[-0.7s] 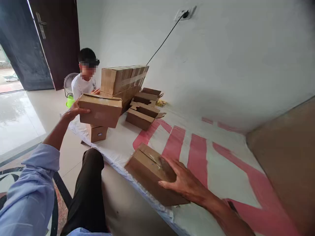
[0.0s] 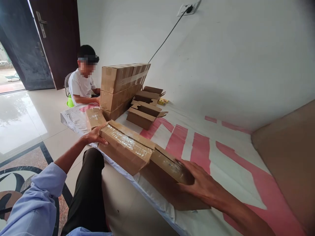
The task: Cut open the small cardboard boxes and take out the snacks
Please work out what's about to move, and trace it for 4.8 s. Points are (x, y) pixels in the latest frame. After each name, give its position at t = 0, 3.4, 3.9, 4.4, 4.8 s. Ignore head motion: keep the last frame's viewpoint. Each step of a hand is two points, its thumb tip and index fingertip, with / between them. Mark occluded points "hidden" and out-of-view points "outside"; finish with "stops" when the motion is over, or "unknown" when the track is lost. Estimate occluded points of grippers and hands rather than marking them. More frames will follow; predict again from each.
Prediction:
small cardboard box: (170, 180) (192, 194) (196, 191) stops
small cardboard box: (124, 147) (121, 140) stops
green utility knife: hidden hidden (246, 221) (279, 207) (230, 183)
left hand: (107, 145)/(113, 126) (157, 169)/(169, 164) (161, 169)/(175, 165) (162, 169)/(175, 163) (164, 170)/(177, 164)

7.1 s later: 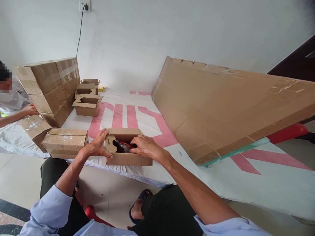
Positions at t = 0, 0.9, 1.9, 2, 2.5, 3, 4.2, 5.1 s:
small cardboard box: (128, 149) (130, 150) (125, 153) (125, 153) (125, 153) (125, 153) (131, 145) (85, 115)
red snack packet: (125, 146) (136, 115) (115, 120) (115, 120) (116, 120) (117, 119) hidden (104, 121)
left hand: (112, 160)/(112, 135) (116, 151)/(112, 125) (105, 123)/(107, 125) (105, 123)/(107, 125) (109, 121)/(108, 123) (110, 121)/(110, 124) (119, 150)/(122, 149) (71, 121)/(71, 123)
right hand: (131, 148)/(132, 149) (153, 110)/(152, 119) (119, 125)/(117, 120) (119, 124)/(117, 119) (120, 123)/(118, 119) (120, 127)/(117, 123) unknown

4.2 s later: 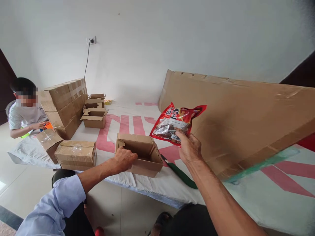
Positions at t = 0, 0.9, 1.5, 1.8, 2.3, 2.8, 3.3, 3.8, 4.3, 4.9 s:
small cardboard box: (139, 156) (94, 127) (93, 129) (93, 127) (93, 120) stops
small cardboard box: (76, 155) (76, 155) (76, 155) (76, 155) (76, 155) (76, 155) (76, 155) (92, 157) (113, 161) (113, 161)
small cardboard box: (49, 143) (49, 143) (49, 143) (49, 143) (49, 143) (49, 143) (49, 143) (49, 143) (49, 143) (60, 151)
red snack packet: hidden (113, 134) (105, 118) stops
left hand: (128, 162)/(131, 161) (81, 133)/(81, 135) (88, 136)/(88, 132) (92, 133)/(90, 131) (92, 125)/(91, 123) (94, 123)/(93, 118) (81, 143)/(85, 130) (85, 162)/(92, 142) (80, 143)/(76, 132) (68, 152)/(58, 146)

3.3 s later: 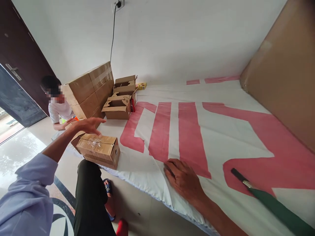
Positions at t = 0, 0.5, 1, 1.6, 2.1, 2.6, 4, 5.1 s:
small cardboard box: (99, 150) (112, 151) (136, 161) (136, 161) (136, 160) (139, 161) (138, 162) (136, 168)
green utility knife: (273, 205) (273, 205) (273, 205) (273, 205) (273, 205) (273, 205) (275, 202) (191, 181)
left hand: (101, 137)/(106, 122) (105, 156)/(113, 136) (99, 136)/(96, 125) (89, 144)/(81, 137) (110, 143)/(112, 143) (113, 149)/(114, 148) (116, 149)/(122, 149) (119, 156)/(125, 150)
right hand: (166, 167)/(163, 167) (166, 166)/(162, 165) (164, 167)/(162, 166) (166, 168)/(164, 167) (165, 167)/(164, 167) (167, 172)/(160, 168) (268, 203)/(282, 216) (190, 183)/(188, 186)

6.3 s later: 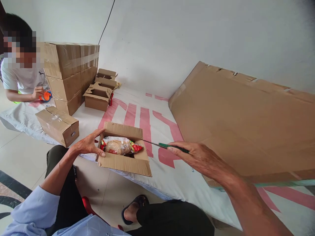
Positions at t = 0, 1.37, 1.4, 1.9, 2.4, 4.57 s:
green utility knife: (168, 146) (183, 171) stops
clear rice cracker bag: (121, 146) (125, 142) (125, 142) (133, 141) (160, 117) (120, 108)
left hand: (105, 156)/(108, 128) (105, 154)/(106, 126) (104, 153)/(105, 126) (108, 155)/(111, 130) (107, 137)/(105, 114) (105, 112)/(104, 115)
right hand: (167, 146)/(165, 150) (131, 146)/(131, 145) (131, 145)/(132, 146) (138, 130)/(135, 130) (162, 94)/(163, 100) (126, 112)/(121, 115)

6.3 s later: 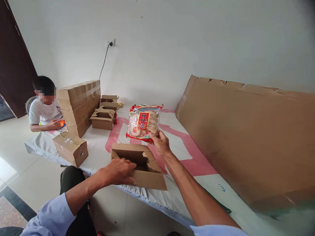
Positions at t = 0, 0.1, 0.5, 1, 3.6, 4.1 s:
small cardboard box: (137, 166) (136, 166) (115, 142) (97, 130) (101, 123) hidden
clear rice cracker bag: (144, 123) (144, 125) (132, 129) (109, 120) (115, 120) (115, 120)
left hand: (134, 179)/(134, 171) (131, 181)/(131, 175) (102, 148)/(104, 150) (86, 135)/(88, 137) (115, 130)/(110, 126) unknown
right hand: (149, 134)/(151, 132) (150, 135)/(151, 133) (138, 136)/(137, 132) (110, 124)/(109, 120) (155, 171)/(150, 170) (155, 172)/(150, 171)

